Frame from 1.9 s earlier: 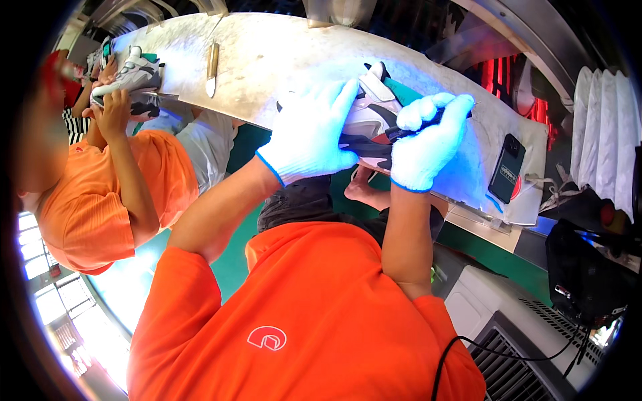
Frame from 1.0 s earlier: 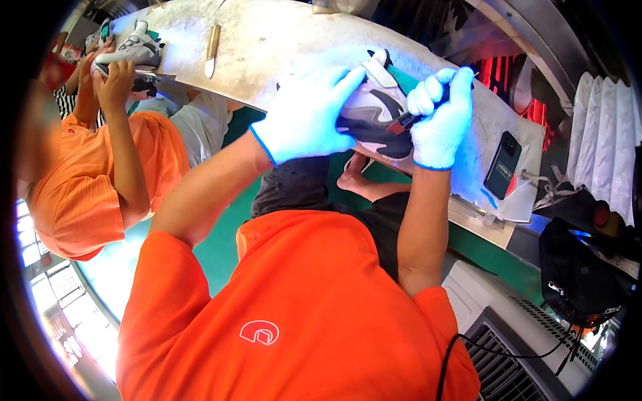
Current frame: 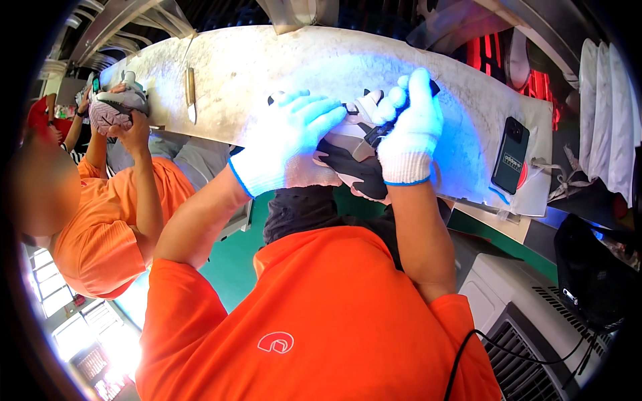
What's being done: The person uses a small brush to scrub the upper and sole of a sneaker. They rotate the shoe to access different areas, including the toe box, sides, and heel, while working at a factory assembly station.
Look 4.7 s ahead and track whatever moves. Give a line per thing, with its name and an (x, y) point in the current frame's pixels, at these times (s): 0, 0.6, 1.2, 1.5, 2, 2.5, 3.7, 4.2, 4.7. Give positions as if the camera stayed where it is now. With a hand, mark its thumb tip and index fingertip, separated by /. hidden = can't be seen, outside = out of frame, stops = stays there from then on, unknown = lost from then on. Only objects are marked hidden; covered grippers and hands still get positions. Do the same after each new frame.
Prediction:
black-handled knife-like tool: (391, 122) (383, 113) (391, 112) (377, 121) (361, 120) (388, 124) (409, 133) (433, 142) hidden
left hand: (330, 174)/(342, 107) (336, 171)/(343, 109) (325, 168)/(340, 115) (328, 168)/(344, 114) (328, 169)/(345, 119) (335, 172)/(344, 116) (363, 172)/(347, 128) (370, 174)/(347, 134) (363, 174)/(344, 143)
right hand: (418, 68)/(403, 82) (402, 57)/(393, 77) (418, 64)/(407, 78) (424, 64)/(402, 77) (402, 53)/(384, 65) (419, 65)/(401, 77) (465, 88)/(442, 96) (480, 106)/(463, 108) (376, 168)/(404, 104)

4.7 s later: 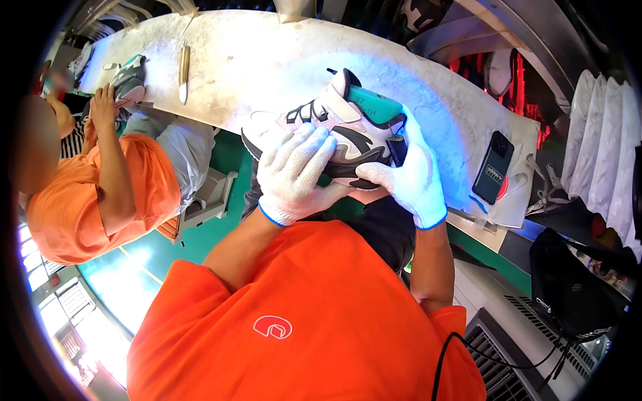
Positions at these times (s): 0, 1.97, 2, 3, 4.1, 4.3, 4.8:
black-handled knife-like tool: hidden hidden hidden (450, 221) (430, 191) (426, 186) (394, 183)
left hand: (348, 171)/(333, 138) (322, 176)/(316, 107) (323, 176)/(318, 109) (334, 169)/(329, 103) (331, 180)/(314, 136) (339, 179)/(328, 109) (324, 175)/(320, 109)
right hand: (361, 166)/(396, 107) (350, 182)/(404, 121) (352, 182)/(403, 122) (360, 173)/(408, 113) (336, 169)/(372, 110) (419, 153)/(413, 142) (413, 129)/(403, 138)

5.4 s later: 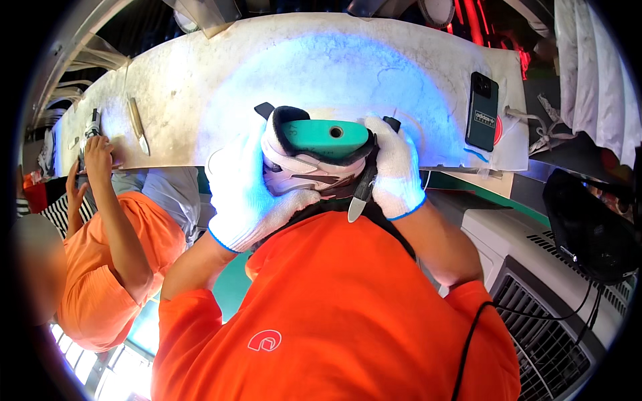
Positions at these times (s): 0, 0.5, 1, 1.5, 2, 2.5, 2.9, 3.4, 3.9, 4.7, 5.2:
grey and white sneaker with sole on green last: (311, 155) (308, 151) (298, 151) (295, 170) (292, 166) (305, 119) (312, 65) (311, 65) (299, 91) (307, 100) outside
black-handled knife-like tool: (369, 172) (366, 177) (377, 155) (369, 144) (360, 150) (403, 124) (394, 131) (371, 119) (391, 124) (426, 134) (426, 134)
left hand: (304, 189)/(280, 128) (313, 187)/(291, 125) (296, 173)/(263, 120) (276, 188)/(261, 168) (278, 181)/(264, 168) (307, 152)/(286, 84) (299, 108)/(281, 43) (291, 104)/(280, 40) (298, 129)/(274, 73) (297, 148)/(267, 106) (257, 130)/(210, 92)
right hand: (367, 120)/(356, 122) (390, 125)/(378, 126) (382, 104)/(370, 122) (351, 113)/(335, 124) (318, 123)/(319, 135) (401, 61)/(391, 74) (371, 112)/(375, 108) (350, 107)/(361, 106) (385, 90)/(404, 57) (327, 134)/(352, 76) (493, 88)/(493, 49)

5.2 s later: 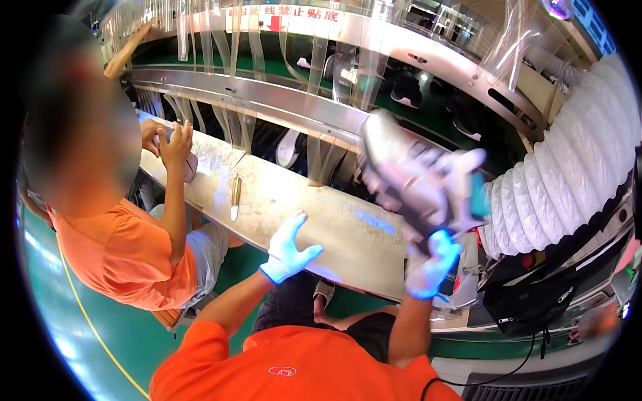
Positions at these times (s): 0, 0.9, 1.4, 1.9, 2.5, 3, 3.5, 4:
grey and white sneaker with sole on green last: (416, 182) (431, 30) hidden hidden hidden hidden hidden hidden
grey and white sneaker upper on green last: hidden hidden hidden (316, 240) (303, 253) (315, 254) (359, 257) (365, 269)
black and pink shoe sole: hidden (398, 89) (394, 88) (394, 94) (377, 248) (366, 262) (369, 300) (373, 298)
left hand: (319, 250)/(304, 217) (353, 227)/(356, 202) (352, 174)/(342, 167) (284, 245)/(266, 227) (330, 289)/(341, 273) (306, 280)/(321, 274) (363, 272)/(359, 242) (364, 308)/(360, 291)
right hand: (433, 236)/(436, 224) (395, 103)/(401, 104) (394, 104)/(402, 94) (396, 100)/(393, 95) (373, 294)/(378, 280) (362, 303)/(370, 287) (385, 288)/(389, 273) (377, 301)/(385, 287)

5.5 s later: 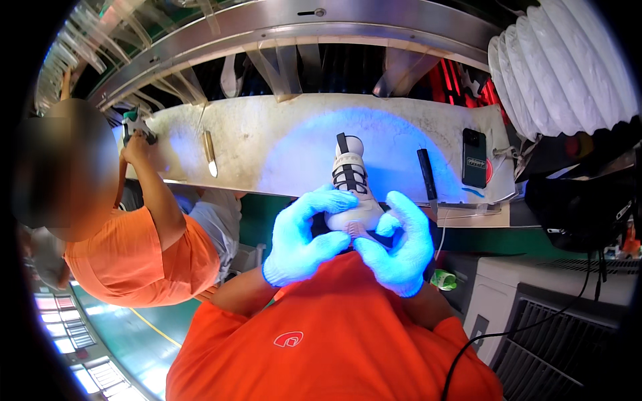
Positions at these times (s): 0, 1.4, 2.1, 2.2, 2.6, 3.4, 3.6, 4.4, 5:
grey and white sneaker upper on green last: (352, 190) (346, 184) (330, 181) (330, 179) (328, 178) (319, 168) (319, 168) (314, 165) (316, 164)
black and pink shoe sole: (357, 234) (344, 229) (334, 220) (333, 219) (333, 216) (318, 202) (317, 202) (309, 192) (317, 192)
left hand: (348, 241)/(344, 206) (336, 237)/(335, 200) (319, 217)/(310, 187) (320, 215)/(313, 183) (319, 214)/(312, 183) (315, 205)/(297, 167) (309, 203)/(295, 167) (298, 199)/(286, 161) (311, 197)/(300, 155)
right hand: (352, 234)/(384, 197) (329, 236)/(354, 198) (324, 229)/(357, 193) (322, 236)/(353, 198) (319, 228)/(349, 189) (313, 219)/(339, 190) (318, 220)/(342, 200) (305, 206)/(328, 173) (318, 213)/(343, 187)

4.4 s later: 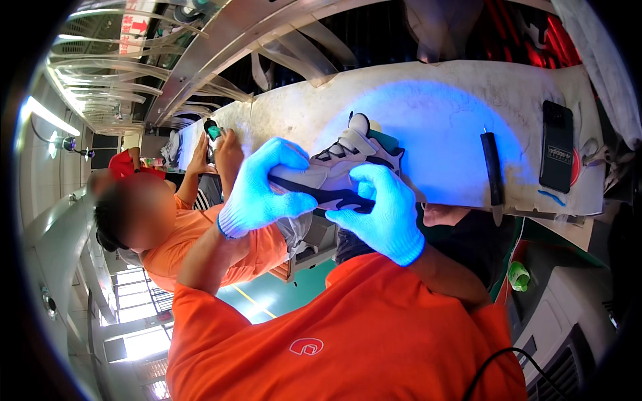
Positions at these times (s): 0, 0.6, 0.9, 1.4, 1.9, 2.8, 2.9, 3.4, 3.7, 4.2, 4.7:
grey and white sneaker upper on green last: (343, 163) (348, 164) (356, 160) (341, 161) (342, 160) (346, 161) (345, 160) (347, 159) (345, 155) (407, 146) (419, 208)
black and pink shoe sole: (331, 199) (342, 198) (347, 193) (330, 193) (337, 196) (342, 196) (342, 196) (339, 199) (334, 189) (423, 195) (426, 254)
left hand: (315, 210)/(301, 168) (332, 205)/(311, 162) (338, 202)/(321, 164) (302, 163)/(304, 148) (326, 193)/(322, 162) (343, 195)/(326, 163) (343, 195)/(326, 163) (361, 196)/(327, 158) (358, 187)/(335, 158) (387, 247)/(381, 208) (415, 259)/(401, 230)
right hand: (331, 212)/(356, 174) (350, 217)/(376, 188) (352, 211)/(377, 191) (344, 203)/(361, 185) (345, 204)/(358, 178) (347, 203)/(364, 169) (347, 203)/(364, 169) (346, 201)/(364, 169) (354, 203)/(374, 162) (415, 225)/(436, 181) (406, 293)/(458, 204)

